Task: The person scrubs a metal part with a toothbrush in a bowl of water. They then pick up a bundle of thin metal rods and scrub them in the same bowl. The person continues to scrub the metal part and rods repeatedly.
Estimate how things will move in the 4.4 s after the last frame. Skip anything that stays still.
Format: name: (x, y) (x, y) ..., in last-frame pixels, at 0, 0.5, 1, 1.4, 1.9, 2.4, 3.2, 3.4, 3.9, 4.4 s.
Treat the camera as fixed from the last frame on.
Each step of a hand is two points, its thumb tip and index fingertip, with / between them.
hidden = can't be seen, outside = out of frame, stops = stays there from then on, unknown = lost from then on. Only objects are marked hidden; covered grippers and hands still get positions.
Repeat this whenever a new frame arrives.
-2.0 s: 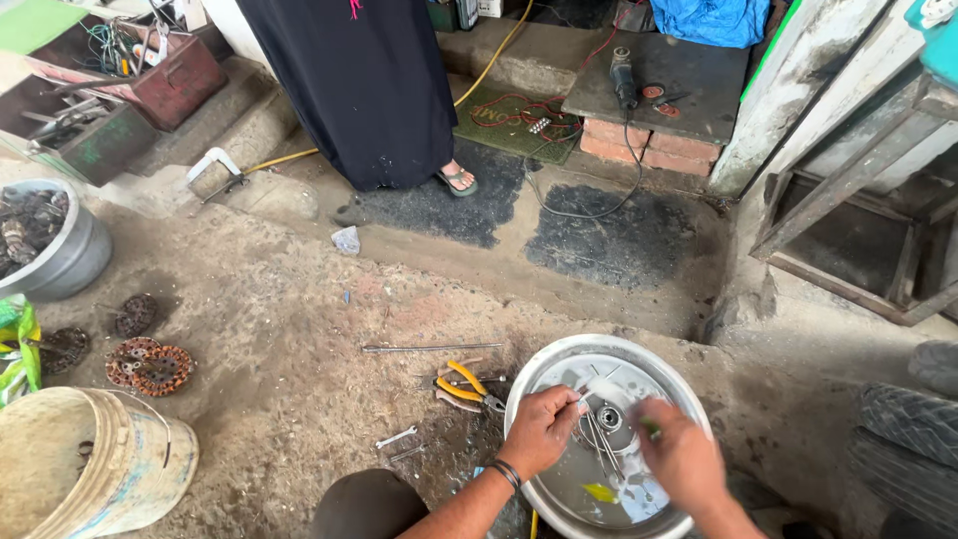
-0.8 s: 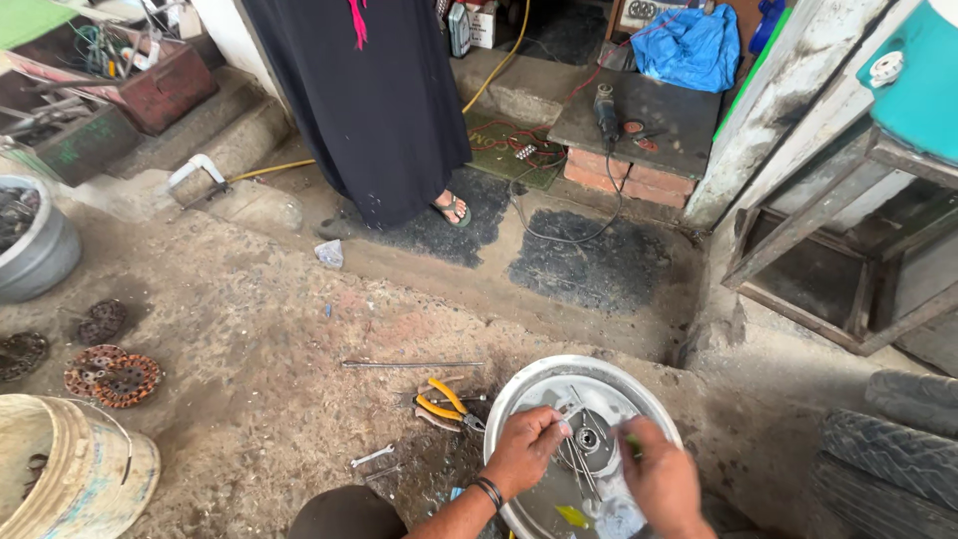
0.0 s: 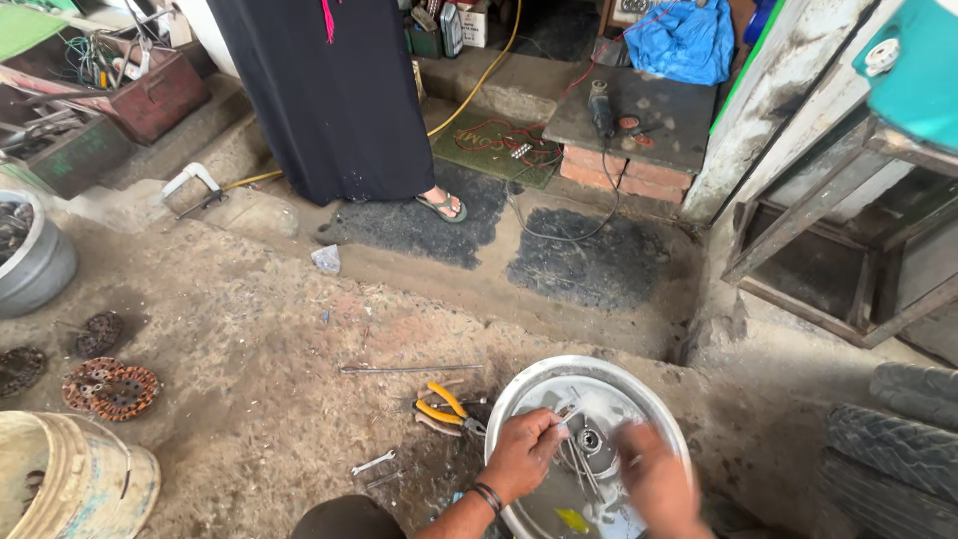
green and white toothbrush: (623, 446) (646, 414) (628, 412) (591, 448) (626, 408) (613, 423) (612, 420) (594, 436) (592, 442) (594, 444)
thin metal spoke: (566, 419) (568, 406) (570, 404) (575, 397) (575, 399) (571, 404) (571, 405) (577, 400) stops
left hand: (563, 433)/(552, 440) (559, 419)/(559, 421) (559, 416)/(558, 424) (561, 415)/(561, 412) (560, 417)/(562, 420) (558, 420)/(558, 417) (560, 421)/(561, 420) stops
right hand: (626, 451)/(616, 436) (638, 422)/(645, 418) (620, 419)/(627, 417) (600, 454)/(601, 444) (619, 422)/(626, 416) (617, 431)/(619, 425) (616, 431)/(621, 426) (612, 449)/(609, 434) (610, 453)/(606, 437) (606, 450)/(607, 442)

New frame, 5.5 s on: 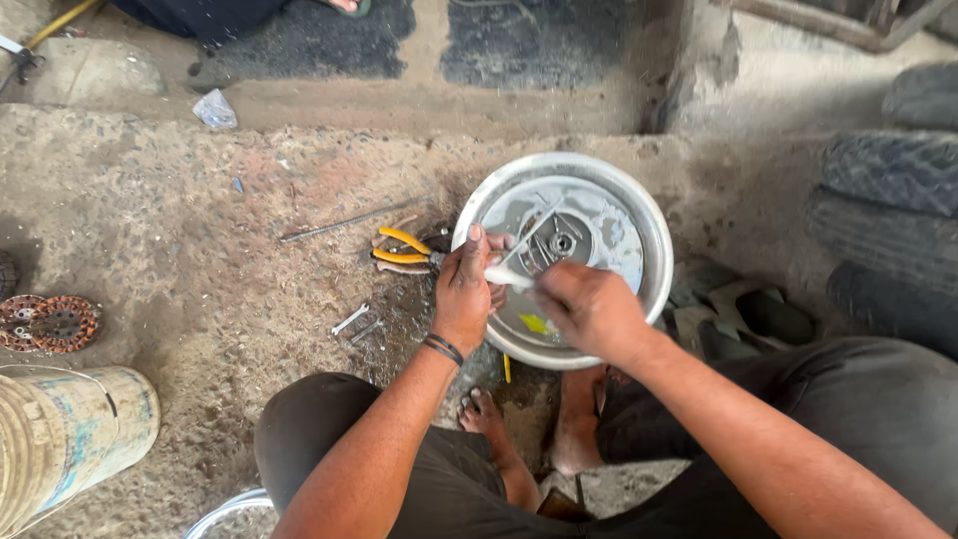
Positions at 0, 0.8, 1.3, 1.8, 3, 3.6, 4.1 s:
green and white toothbrush: (536, 286) (591, 240) (584, 247) (544, 289) (628, 204) (600, 228) (586, 244)
thin metal spoke: (519, 243) (517, 250) (514, 259) (525, 253) (566, 251) (533, 243) (539, 230)
left hand: (470, 229)/(508, 252) (481, 238)/(520, 249) (476, 244)/(521, 250) (476, 239)/(518, 253) (536, 279)/(552, 290) (519, 273)/(530, 279) (519, 271)/(528, 276)
right hand: (549, 291)/(548, 280) (575, 281)/(576, 256) (580, 265)/(579, 258) (570, 290)/(559, 276) (597, 219)/(596, 226) (600, 255)/(588, 230) (593, 257)/(583, 237)

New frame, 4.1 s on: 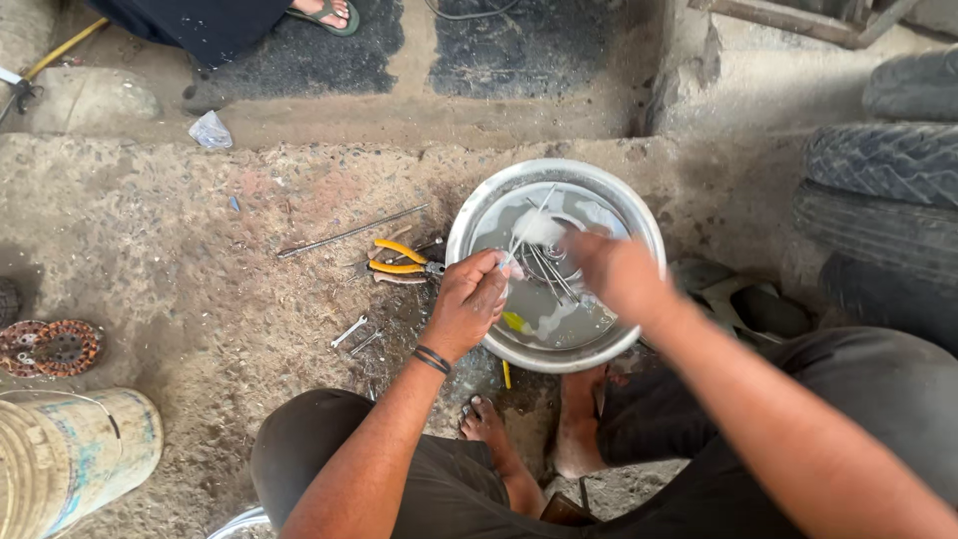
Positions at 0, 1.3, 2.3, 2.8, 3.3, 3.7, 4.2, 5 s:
green and white toothbrush: (573, 243) (569, 246) (554, 282) (581, 248) (564, 263) (577, 231) (579, 250) (581, 228)
thin metal spoke: (525, 231) (520, 230) (526, 265) (511, 253) (515, 254) (522, 248) (519, 254) (527, 241)
left hand: (507, 272)/(516, 277) (501, 270)/(510, 282) (535, 275)/(539, 276) (519, 267)/(524, 281) (515, 264)/(518, 281) (520, 270)/(521, 282) (517, 271)/(506, 282) (516, 268)/(507, 282)
right hand: (581, 255)/(569, 235) (579, 258)/(566, 234) (543, 298)/(538, 293) (559, 264)/(565, 266) (558, 272)/(558, 258) (584, 250)/(579, 234) (589, 270)/(571, 254) (579, 237)/(582, 227)

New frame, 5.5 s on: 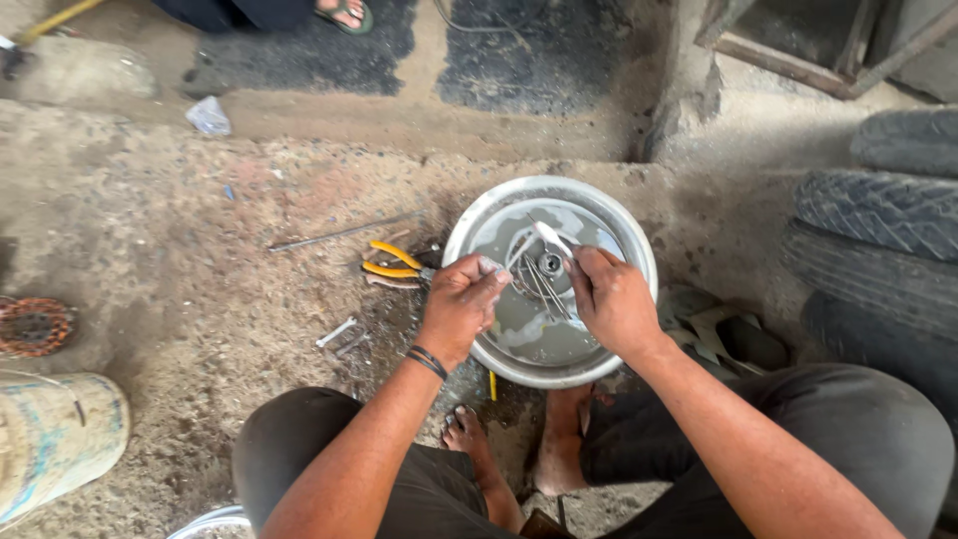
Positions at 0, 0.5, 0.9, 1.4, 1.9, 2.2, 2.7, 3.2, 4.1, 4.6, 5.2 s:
green and white toothbrush: (572, 256) (563, 328) (550, 319) (585, 318) (585, 315) (556, 327) (548, 340) (537, 344) (553, 340) (554, 338) (527, 357)
thin metal spoke: (518, 253) (469, 303) (525, 326) hidden hidden hidden hidden (401, 326) (352, 406) stops
thin metal spoke: hidden hidden hidden hidden hidden hidden hidden hidden hidden (503, 302) (507, 273)
left hand: (504, 275)/(494, 288) (464, 295)/(469, 283) (501, 305)/(501, 298) (522, 280)/(523, 278) (525, 284)/(524, 287) (524, 302)/(523, 306) (495, 272)/(506, 277) (420, 328)/(411, 308) (494, 305)/(493, 296) (487, 311)/(488, 307) (482, 292)/(485, 283)
right hand: (568, 264)/(577, 264) (545, 326)/(552, 331) (532, 316)/(524, 313) (558, 301)/(548, 305) (567, 309)/(562, 307) (549, 325)/(558, 316) (536, 341)/(530, 346) (522, 345)/(533, 343) (545, 340)/(553, 338) (546, 337)/(555, 342) (476, 409)/(473, 390)

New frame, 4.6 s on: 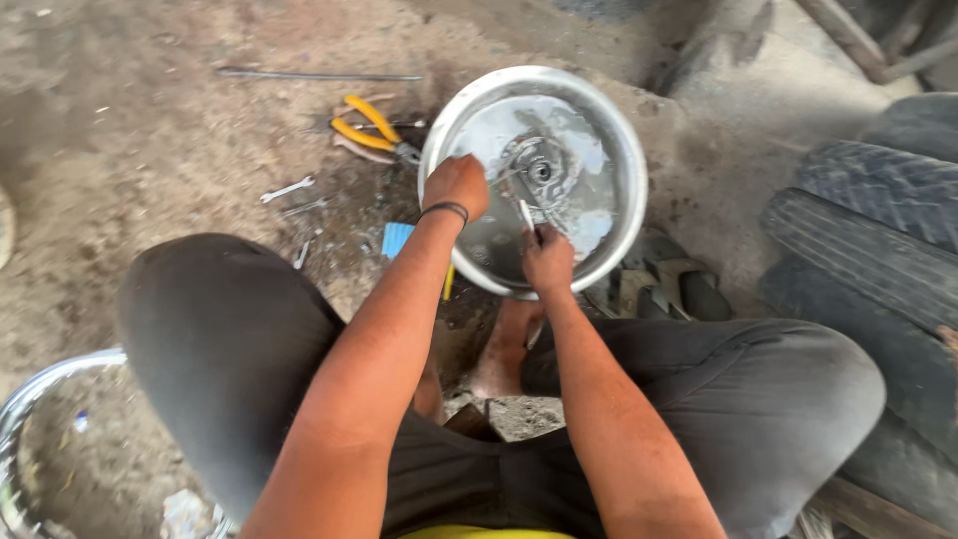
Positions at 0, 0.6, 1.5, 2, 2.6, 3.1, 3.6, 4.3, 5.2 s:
green and white toothbrush: (533, 232) (503, 243) (455, 261) (644, 186) (603, 191) (637, 167) (639, 160) (649, 151) (599, 171)
thin metal spoke: (494, 180) (543, 119) (555, 69) (566, 190) (546, 129) (552, 153) (560, 160) (569, 154) (576, 140)
left hand: (475, 185)/(476, 182) (507, 135)/(511, 126) (515, 98)/(507, 107) (527, 184)/(523, 190) (533, 155)/(546, 163) (547, 168)/(569, 150) (536, 155)/(542, 174) (544, 168)/(549, 190) (543, 161)/(546, 187)
right hand: (526, 228)/(532, 237) (437, 284)/(438, 266) (449, 276)/(464, 269) (620, 189)/(610, 184) (605, 185)/(585, 170) (633, 173)/(642, 167) (637, 171)/(646, 161) (654, 157)/(655, 157) (609, 195)/(610, 182)

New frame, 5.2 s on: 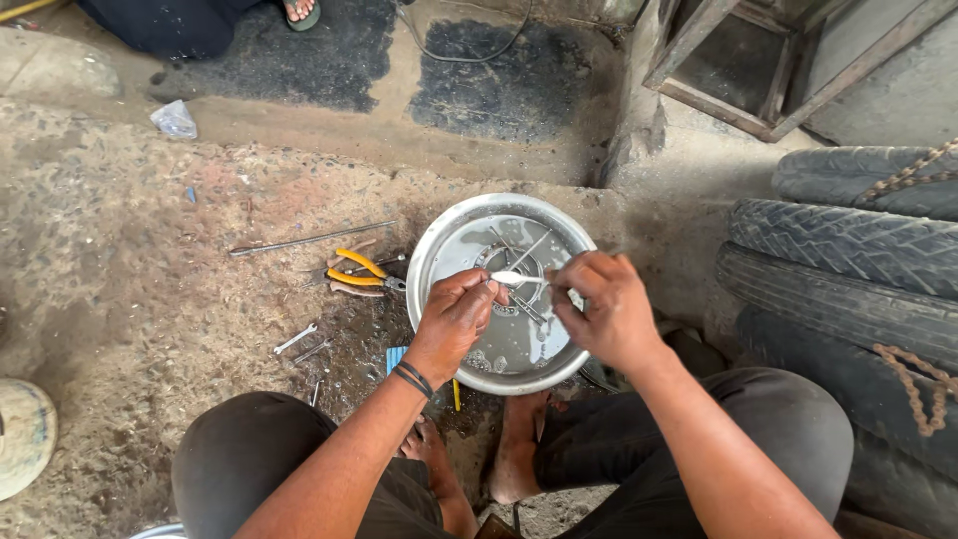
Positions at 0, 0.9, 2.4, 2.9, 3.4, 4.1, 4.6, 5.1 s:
green and white toothbrush: (548, 280) (586, 258) (548, 283) (573, 268) (584, 256) (541, 286) (580, 252) (582, 275)
thin metal spoke: (519, 260) (511, 273) (515, 253) (518, 277) (514, 272) (506, 266) (504, 269) (499, 289)
right hand: (563, 298)/(559, 289) (583, 262)/(591, 258) (557, 297)/(559, 292) (576, 280)/(577, 274) (585, 264)/(588, 256) (547, 297)/(547, 290) (578, 260)/(581, 249) (580, 279)/(589, 272)

